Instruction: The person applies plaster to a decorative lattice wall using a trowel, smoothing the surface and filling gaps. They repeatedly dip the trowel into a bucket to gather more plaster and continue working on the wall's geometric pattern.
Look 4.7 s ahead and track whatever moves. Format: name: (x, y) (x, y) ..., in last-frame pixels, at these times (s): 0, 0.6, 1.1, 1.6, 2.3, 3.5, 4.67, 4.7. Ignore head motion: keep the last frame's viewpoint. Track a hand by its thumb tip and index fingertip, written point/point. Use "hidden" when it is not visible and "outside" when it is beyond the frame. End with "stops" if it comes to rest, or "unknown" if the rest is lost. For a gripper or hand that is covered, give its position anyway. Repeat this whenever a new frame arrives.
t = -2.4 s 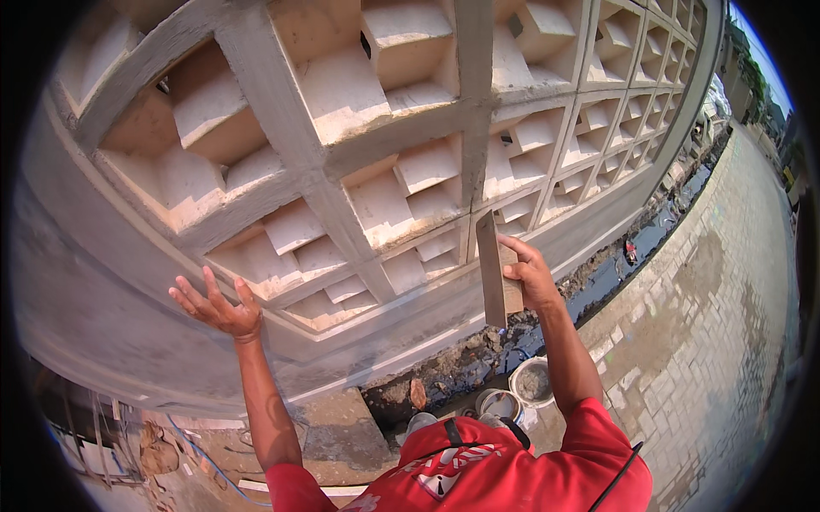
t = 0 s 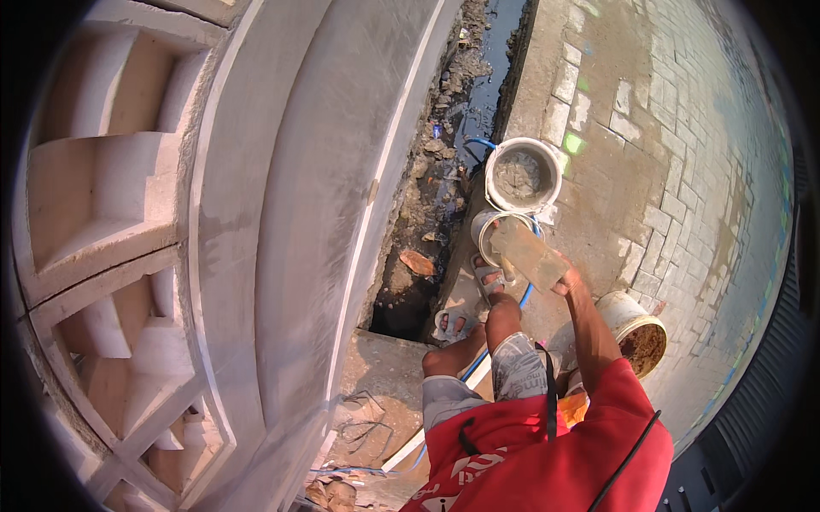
rectangular plastering trowel: (528, 255) (88, 397) (41, 353) hidden (37, 289) hidden (392, 242) (424, 236)
right hand: (543, 253)/(531, 244) (94, 409)/(39, 310) unknown

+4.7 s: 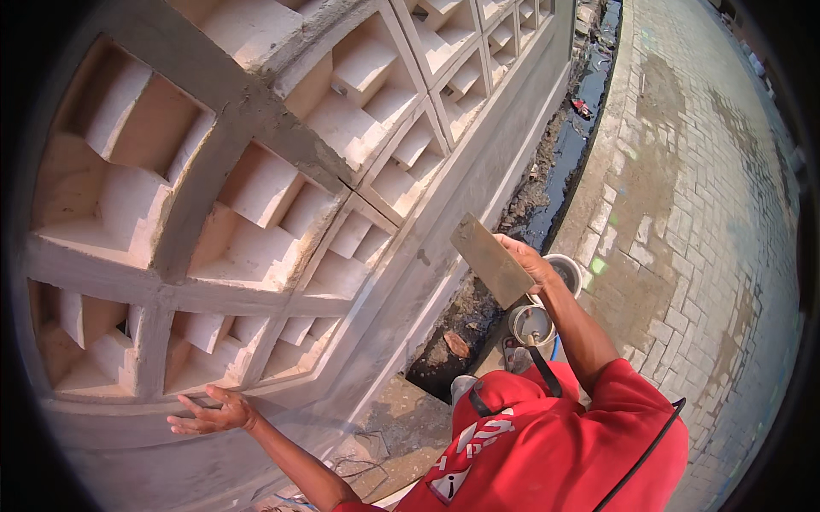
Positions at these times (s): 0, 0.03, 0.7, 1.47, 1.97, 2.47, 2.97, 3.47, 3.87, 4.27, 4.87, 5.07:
rectangular plastering trowel: (492, 261) (502, 266) (547, 346) (544, 333) (484, 315) (350, 247) (395, 211) (377, 152) (411, 135) (378, 164) (377, 181) (393, 201)
right hand: (500, 251)/(485, 241) (510, 256)/(495, 247) (557, 342)/(552, 343) (553, 330)/(549, 330) (496, 321)/(480, 289) (347, 252)/(360, 205) (411, 226)/(385, 206) (399, 172)/(359, 177) (427, 153)/(384, 155) (411, 177)/(361, 171) (390, 202)/(363, 164) (403, 216)/(378, 185)

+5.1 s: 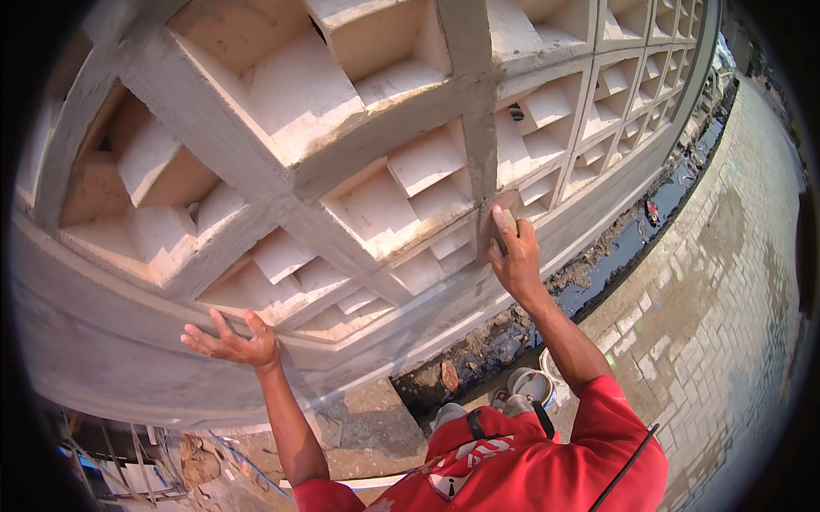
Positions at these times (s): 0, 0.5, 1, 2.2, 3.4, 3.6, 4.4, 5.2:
rectangular plastering trowel: (500, 227) (491, 213) (488, 192) (497, 226) (506, 190) (494, 138) (511, 167) (496, 147)
right hand: (498, 243)/(497, 208) (493, 235)/(492, 193) (494, 215)/(490, 171) (502, 237)/(493, 199) (512, 205)/(506, 154) (503, 159)/(498, 103) (520, 180)/(508, 126) (507, 162)/(490, 115)

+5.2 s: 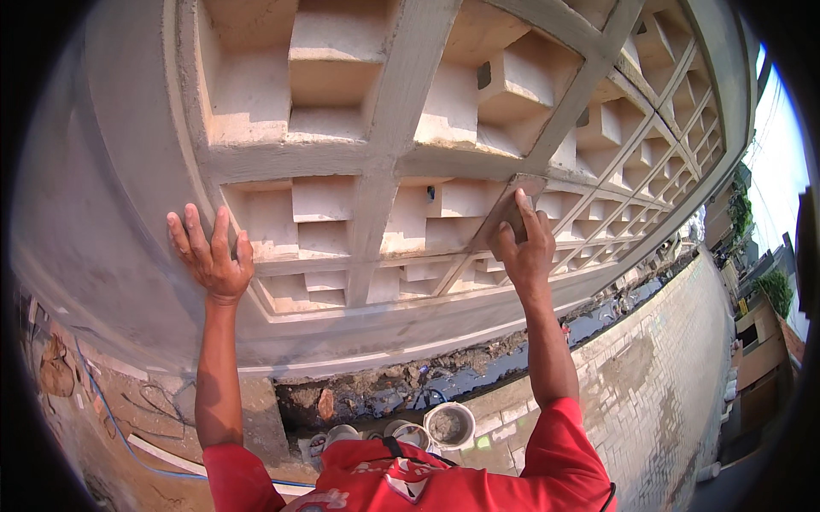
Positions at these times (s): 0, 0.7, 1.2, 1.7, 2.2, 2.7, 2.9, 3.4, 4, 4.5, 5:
rectangular plastering trowel: (509, 215) (485, 267) (473, 262) (482, 236) (500, 200) (505, 211) (470, 257) (489, 240) (521, 260) (491, 268) (493, 278)
right hand: (509, 229)/(518, 192) (486, 272)/(496, 237) (469, 273)/(479, 241) (475, 255)/(492, 220) (495, 224)/(512, 185) (499, 233)/(520, 193) (461, 273)/(475, 242) (483, 257)/(499, 222) (533, 267)/(527, 240) (501, 270)/(491, 240) (506, 284)/(497, 252)

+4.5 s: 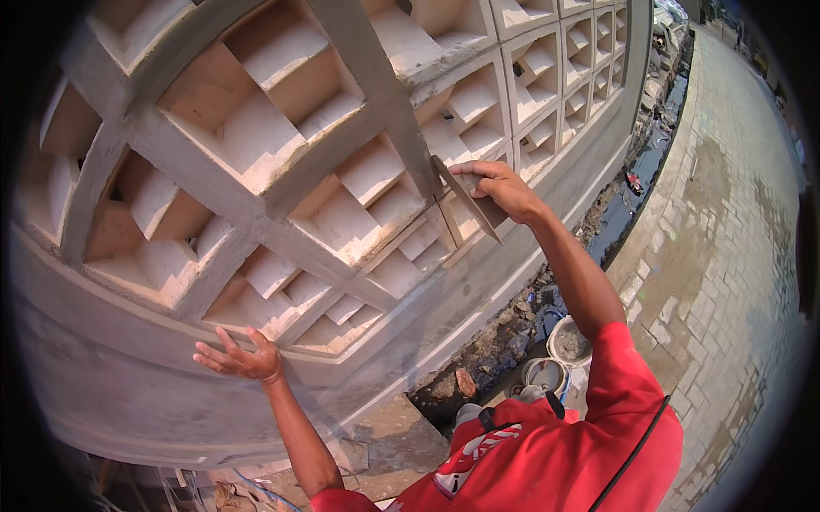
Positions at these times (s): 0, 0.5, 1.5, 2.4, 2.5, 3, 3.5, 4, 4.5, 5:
rectangular plastering trowel: (468, 200) (482, 205) (463, 212) (436, 195) (429, 185) (429, 168) (427, 156) (422, 146) (426, 129) (422, 103)
right hand: (479, 195)/(449, 175) (498, 201)/(470, 178) (476, 215)/(459, 173) (446, 214)/(435, 167) (443, 205)/(430, 160) (438, 188)/(419, 141) (438, 173)/(416, 125) (436, 161)/(410, 112) (438, 146)/(412, 96) (434, 124)/(407, 74)

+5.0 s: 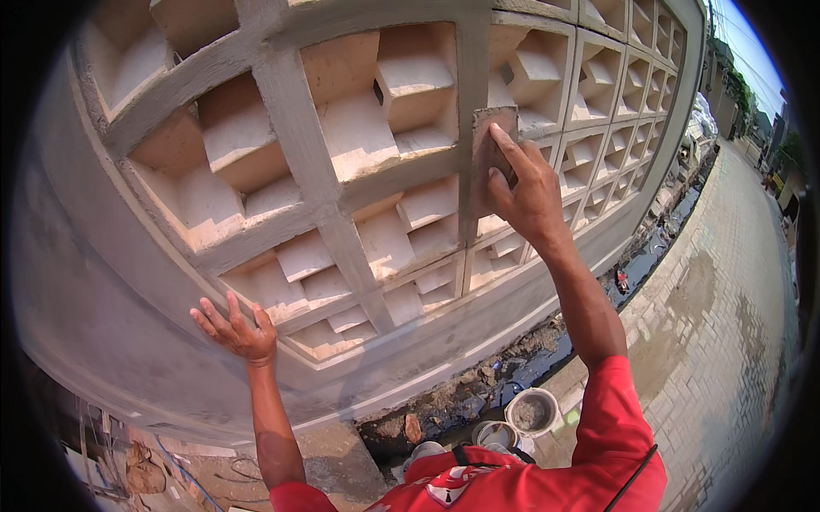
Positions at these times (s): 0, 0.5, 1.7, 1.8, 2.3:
rectangular plastering trowel: (493, 161) (492, 159) (359, 251) (382, 302) (512, 405)
right hand: (495, 181)/(491, 133) (493, 175)/(490, 130) (369, 265)/(380, 225) (384, 306)/(388, 262) (522, 400)/(512, 393)

